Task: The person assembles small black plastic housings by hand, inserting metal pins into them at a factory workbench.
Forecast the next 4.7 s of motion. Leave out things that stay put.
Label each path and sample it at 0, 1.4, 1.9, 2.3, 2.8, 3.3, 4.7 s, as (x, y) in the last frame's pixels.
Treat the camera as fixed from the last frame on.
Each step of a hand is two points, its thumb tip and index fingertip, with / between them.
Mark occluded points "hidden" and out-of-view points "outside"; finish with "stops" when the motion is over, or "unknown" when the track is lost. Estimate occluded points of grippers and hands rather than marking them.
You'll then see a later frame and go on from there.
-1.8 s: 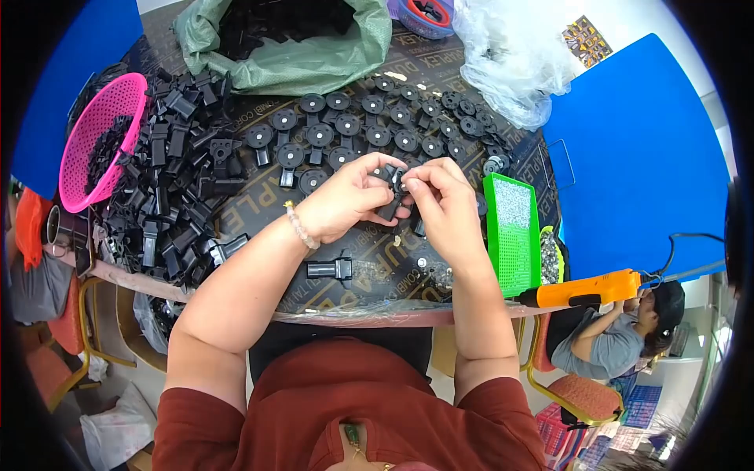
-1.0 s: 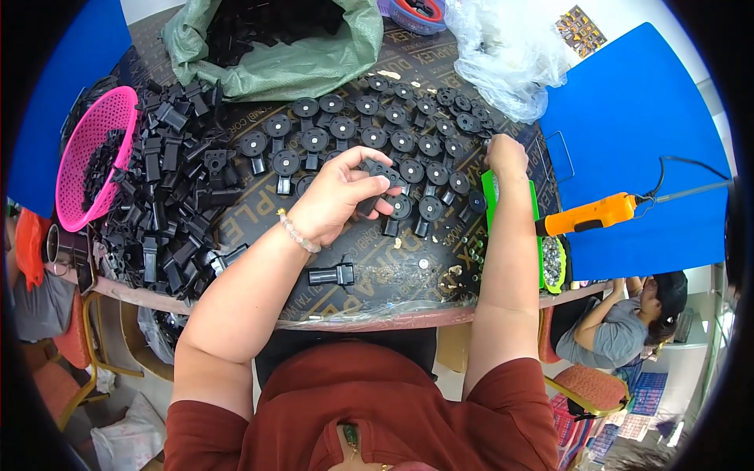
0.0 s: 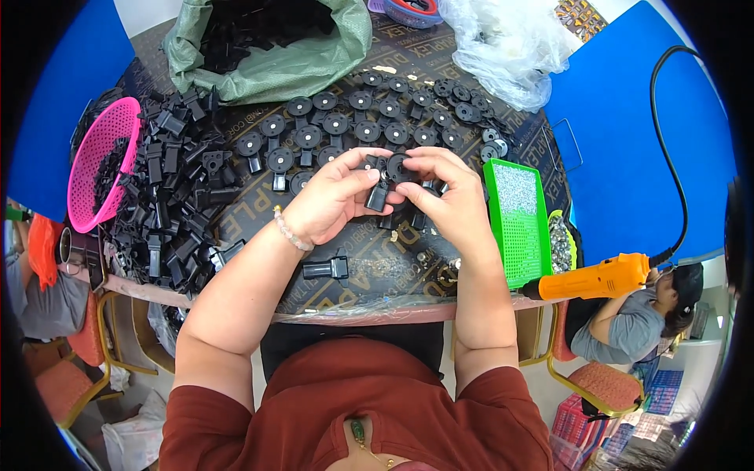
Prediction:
black plastic housing: (378, 186) (378, 203) (370, 186) (257, 216) (259, 199) stops
black plastic housing: (227, 252) (227, 252) (226, 246) (226, 241) (224, 233) (349, 135) (360, 180)
black plastic disc: (399, 167) (393, 189) (373, 172) (255, 195) (257, 180) stops
left hand: (375, 170)/(392, 156) (385, 179)/(397, 174) (328, 183)/(321, 158) (246, 271)/(241, 241) (226, 239)/(221, 199) (343, 148)/(355, 116) (365, 161)/(371, 153)
right hand: (405, 187)/(410, 163) (403, 209)/(390, 165) (381, 195)/(382, 150) (267, 210)/(252, 180) (338, 189)/(332, 165) (440, 262)/(442, 252) (495, 117)/(490, 115)

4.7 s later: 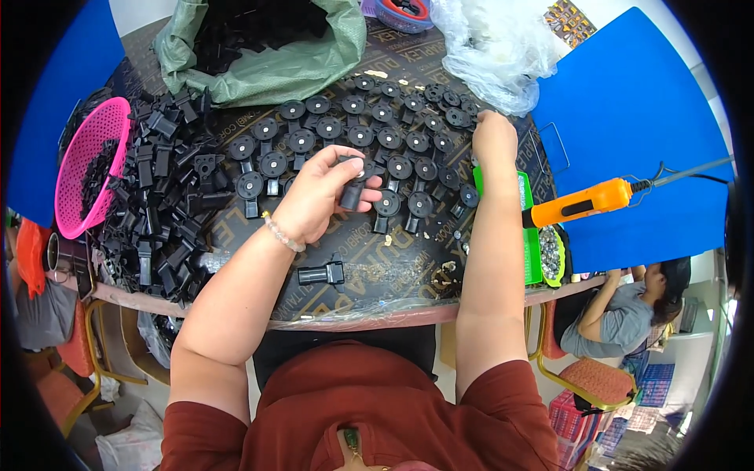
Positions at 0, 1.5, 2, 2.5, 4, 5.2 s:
black plastic housing: (355, 185) (365, 194) (369, 199) (359, 211) (352, 227) hidden
black plastic housing: hidden hidden hidden hidden (227, 235) (363, 173)
black plastic disc: hidden (384, 178) (381, 183) (369, 191) (353, 207) hidden
left hand: (360, 166)/(364, 157) (360, 172)/(374, 162) (360, 174)/(376, 166) (311, 160)/(311, 120) (176, 203)/(194, 175) (366, 193)/(367, 147)
right hand: (484, 122)/(479, 120) (383, 200)/(385, 179) (383, 202)/(387, 160) (370, 212)/(362, 169) (452, 272)/(453, 266) (426, 246)/(428, 241)

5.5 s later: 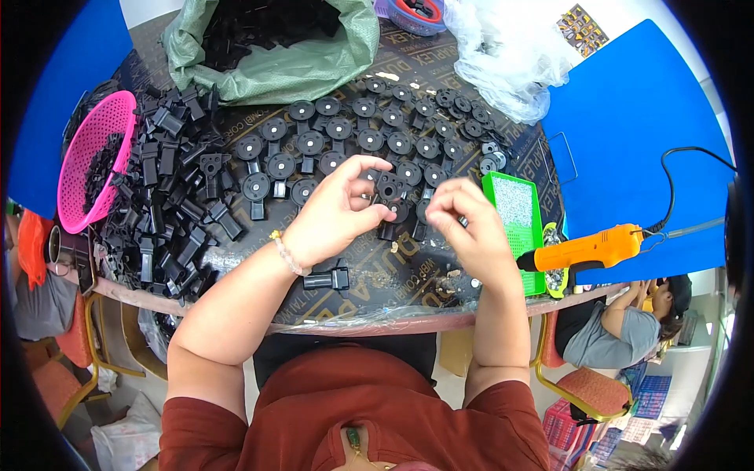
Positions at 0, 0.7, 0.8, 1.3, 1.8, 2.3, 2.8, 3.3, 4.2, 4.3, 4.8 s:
black plastic housing: (388, 192) (372, 202) (366, 200) (373, 193) (381, 213) (379, 218) (383, 220) (383, 222) (446, 238) stops
black plastic housing: (326, 279) (326, 279) (326, 279) (326, 279) (326, 279) (326, 279) (326, 279) (326, 279) (326, 277) (322, 276) (405, 225)
black plastic disc: hidden hidden hidden (465, 137) (395, 197) (393, 194) (396, 194) (392, 202) (455, 221) stops
left hand: (385, 212)/(390, 168) (380, 185)/(383, 174) (375, 185)/(378, 172) (365, 176)/(378, 160) (379, 192)/(394, 176) (377, 187)/(391, 180) (376, 190)/(393, 180) (381, 196)/(394, 184) (326, 285)/(331, 261) (318, 294)/(329, 263) (408, 258)/(408, 224)
right hand: (431, 218)/(432, 215) (507, 144)/(515, 138) (490, 153)/(501, 148) (458, 154)/(474, 109) (394, 218)/(419, 151) (397, 220)/(410, 175) (397, 217)/(409, 172) (396, 225)/(402, 178) (473, 237)/(475, 228) (467, 246)/(469, 241) (472, 245)/(476, 243)

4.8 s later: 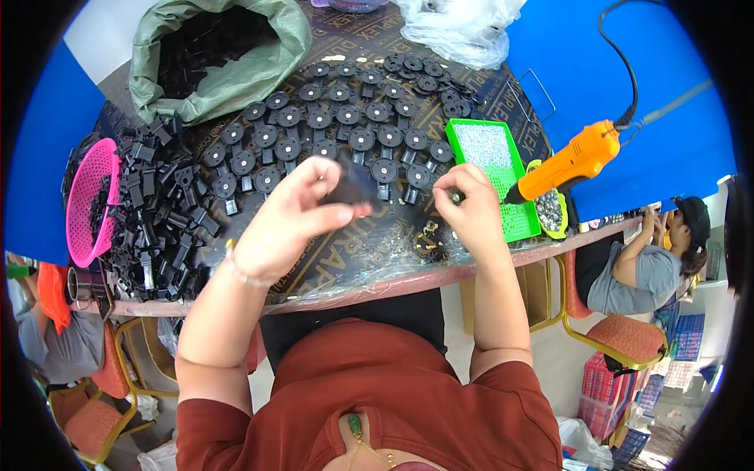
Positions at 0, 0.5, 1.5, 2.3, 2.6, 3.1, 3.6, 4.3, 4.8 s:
black plastic housing: (352, 186) (341, 161) (335, 161) (332, 165) (351, 189) (352, 195) (308, 225) (247, 229) (247, 229)
black plastic housing: (205, 221) (205, 221) (205, 221) (205, 221) (205, 221) (205, 221) (205, 221) (229, 197) (265, 165)
black plastic disc: hidden hidden (397, 64) (355, 126) (362, 175) (363, 180) (316, 208) (245, 210) (245, 210)
small metal pin: (455, 197) (355, 156) (339, 154) (336, 155) hidden hidden hidden hidden hidden
left hand: (352, 214)/(346, 182) (333, 151)/(344, 130) (336, 153)/(340, 140) (316, 149)/(338, 134) (347, 164)/(368, 158) (357, 170)/(369, 163) (303, 211)/(314, 183) (225, 232)/(206, 203) (230, 178)/(279, 125)
right hand: (440, 194)/(443, 191) (359, 154)/(361, 153) (400, 60)/(396, 44) (366, 109)/(352, 93) (369, 159)/(361, 145) (371, 167)/(367, 154) (323, 230)/(321, 200) (258, 219)/(248, 190) (433, 222)/(437, 219)

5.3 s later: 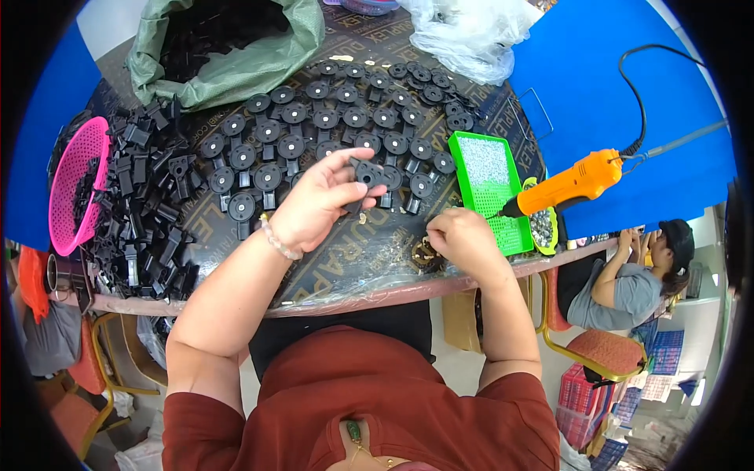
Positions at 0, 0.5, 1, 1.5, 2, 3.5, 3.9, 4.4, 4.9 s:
black plastic disc: hidden hidden hidden (426, 78) (385, 245) (561, 248) (557, 246) (555, 241) (553, 233)
small metal pin: (426, 238) (373, 186) (362, 185) (359, 174) (356, 164) (353, 172) stops
left hand: (367, 188)/(372, 154) (373, 197)/(380, 170) (368, 187)/(375, 172) (362, 174)/(369, 161) (342, 157)/(355, 143) (341, 166)/(357, 152) stops
right hand: (434, 232)/(437, 233) (396, 186)/(394, 179) (436, 95)/(444, 86) (419, 86)/(429, 67) (386, 263)/(384, 232) (562, 243)/(569, 247) (556, 249)/(563, 247) (551, 252)/(554, 224) (539, 248)/(547, 214)

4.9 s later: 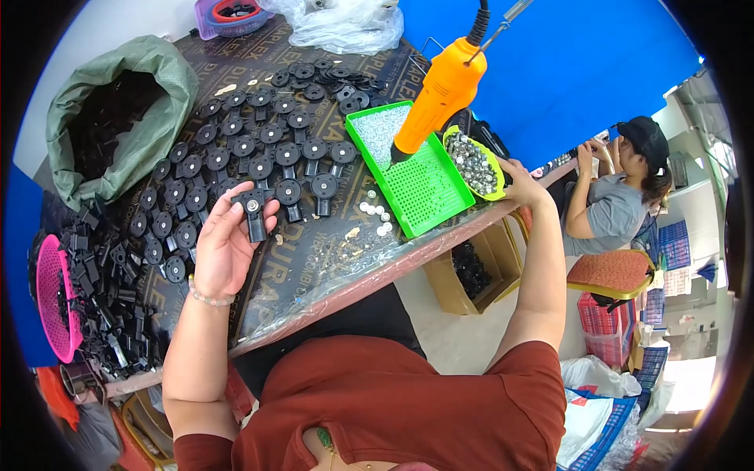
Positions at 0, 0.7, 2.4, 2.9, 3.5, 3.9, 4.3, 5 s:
black plastic housing: (254, 213) (256, 215) (255, 215) (261, 211) (257, 208) (257, 207) (268, 213) (265, 243)
black plastic disc: hidden hidden (390, 92) (385, 83) (305, 263) (306, 266) (301, 220) (270, 229)
small metal pin: (252, 205) (255, 207) (254, 207) (260, 202) (255, 198) (256, 198) (268, 204) hidden
left hand: (237, 203)/(250, 182) (241, 207)/(254, 187) (243, 206)/(256, 185) (245, 203)/(256, 182) (240, 197)/(253, 178) (239, 197)/(252, 178) (252, 203)/(265, 184) (255, 231)/(268, 206)
right hand: (494, 195)/(492, 157) (488, 189)/(492, 163) (385, 99)/(391, 84) (380, 87)/(385, 78) (318, 278)/(314, 271) (314, 282)/(305, 247) (298, 248)/(302, 205) (274, 253)/(266, 210)

